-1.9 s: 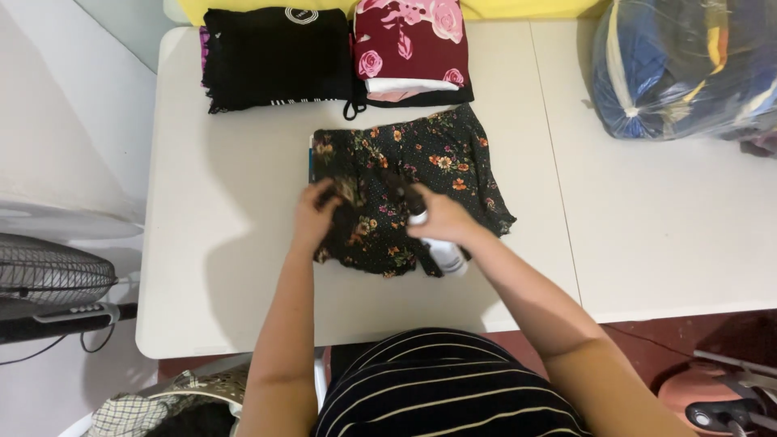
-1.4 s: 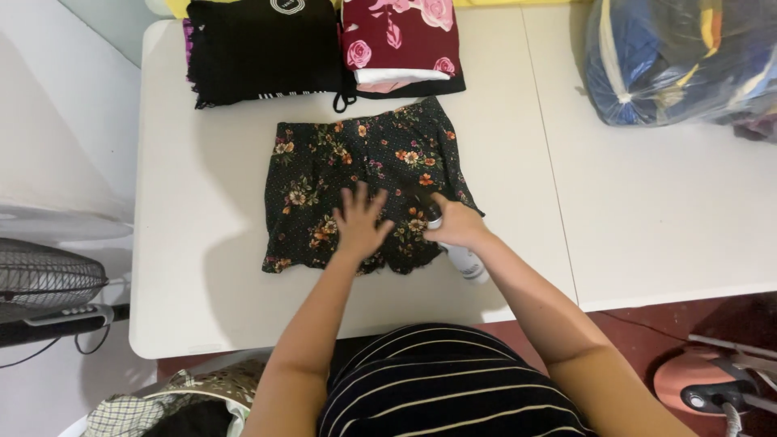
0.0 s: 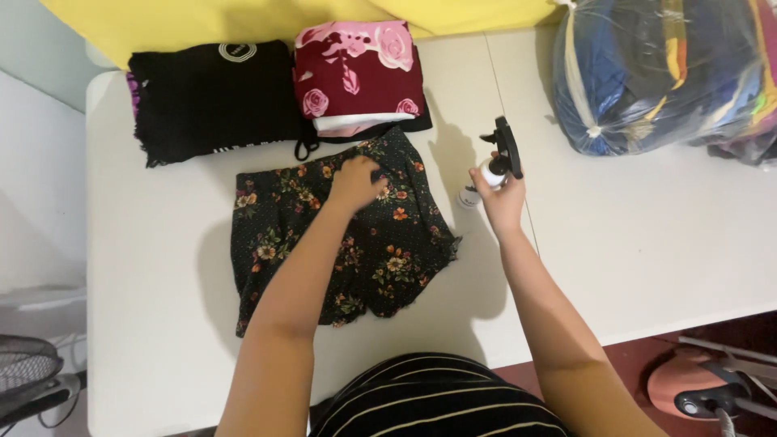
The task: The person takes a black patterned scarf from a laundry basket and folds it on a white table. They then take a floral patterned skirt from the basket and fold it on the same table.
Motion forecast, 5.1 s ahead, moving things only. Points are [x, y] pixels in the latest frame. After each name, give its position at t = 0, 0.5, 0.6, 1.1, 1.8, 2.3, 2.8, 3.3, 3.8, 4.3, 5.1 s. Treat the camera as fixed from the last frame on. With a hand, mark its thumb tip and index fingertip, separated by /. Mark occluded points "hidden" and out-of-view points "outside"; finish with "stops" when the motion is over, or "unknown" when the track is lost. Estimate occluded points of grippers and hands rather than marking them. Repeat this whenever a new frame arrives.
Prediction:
black floral shorts: [346, 237] [343, 234] [348, 242] [361, 276] [300, 236] [328, 263] [347, 259] [297, 254] [338, 257] [387, 259] [387, 251]
left hand: [385, 181]/[378, 169] [381, 184]/[376, 162] [388, 199]/[392, 181] [349, 255]/[339, 237] [110, 232]/[62, 245] [300, 329]/[301, 320] [293, 302]/[293, 279] [168, 230]/[167, 209] [274, 321]/[278, 300] [328, 256]/[319, 236] [346, 221]/[322, 202]
right hand: [473, 171]/[496, 154] [493, 207]/[501, 207] [441, 221]/[445, 205] [418, 222]/[413, 217] [477, 197]/[524, 195] [406, 304]/[404, 277] [372, 288]/[367, 275] [456, 193]/[454, 176] [461, 242]/[466, 251] [474, 226]/[470, 229] [429, 231]/[439, 223]

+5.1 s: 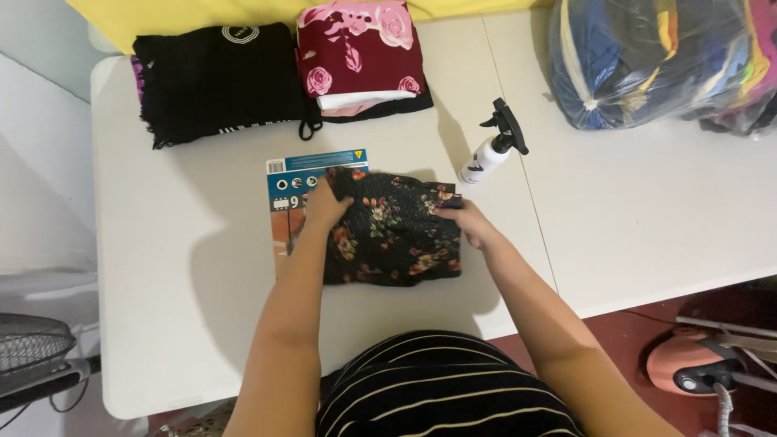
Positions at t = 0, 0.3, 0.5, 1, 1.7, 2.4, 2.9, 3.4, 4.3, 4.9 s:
black floral shorts: [391, 228] [377, 233] [362, 187] [361, 201] [356, 210] [337, 184] [317, 228] [295, 244] [302, 250] [311, 280]
left hand: [351, 200]/[327, 181] [332, 218]/[323, 204] [282, 202]/[269, 189] [329, 261]/[328, 244] [365, 277]/[353, 237] [251, 190]/[275, 186] [339, 251]/[313, 219] [367, 287]/[360, 255] [293, 304]/[298, 292] [277, 316]/[283, 306]
right hand: [433, 208]/[441, 202] [452, 196]/[450, 173] [460, 174]/[455, 169] [445, 243]/[434, 228] [429, 223]/[440, 221] [452, 185]/[484, 160] [404, 207]/[431, 192] [372, 252]/[361, 239] [395, 267]/[369, 266] [336, 238]/[337, 232]

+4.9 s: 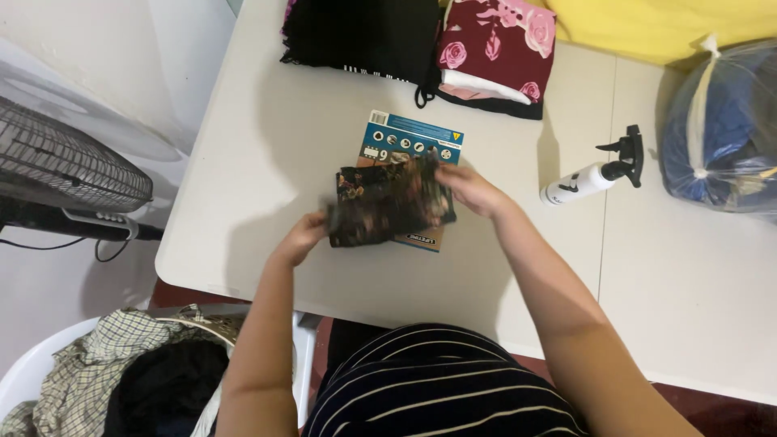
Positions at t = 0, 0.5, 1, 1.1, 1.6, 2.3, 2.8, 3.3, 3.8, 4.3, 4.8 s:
black floral shorts: [388, 200] [391, 185] [389, 199] [390, 198] [431, 159] [514, 4] [496, 28] [491, 41] [498, 33] stops
left hand: [340, 226]/[345, 222] [338, 189]/[329, 175] [357, 198]/[336, 175] [358, 196]/[332, 175] [396, 135]/[383, 134] outside [480, 37]/[485, 4] [449, 68]/[461, 47] [465, 90]/[479, 35] [446, 114]/[456, 53] [368, 168]/[358, 110]
right hand: [428, 170]/[423, 171] [438, 190]/[441, 179] [412, 208]/[419, 176] [415, 201]/[426, 173] [478, 142]/[481, 146] outside [493, 30]/[506, 5] [493, 70]/[489, 47] [487, 89]/[502, 41] [479, 110]/[510, 58] [410, 148]/[420, 94]

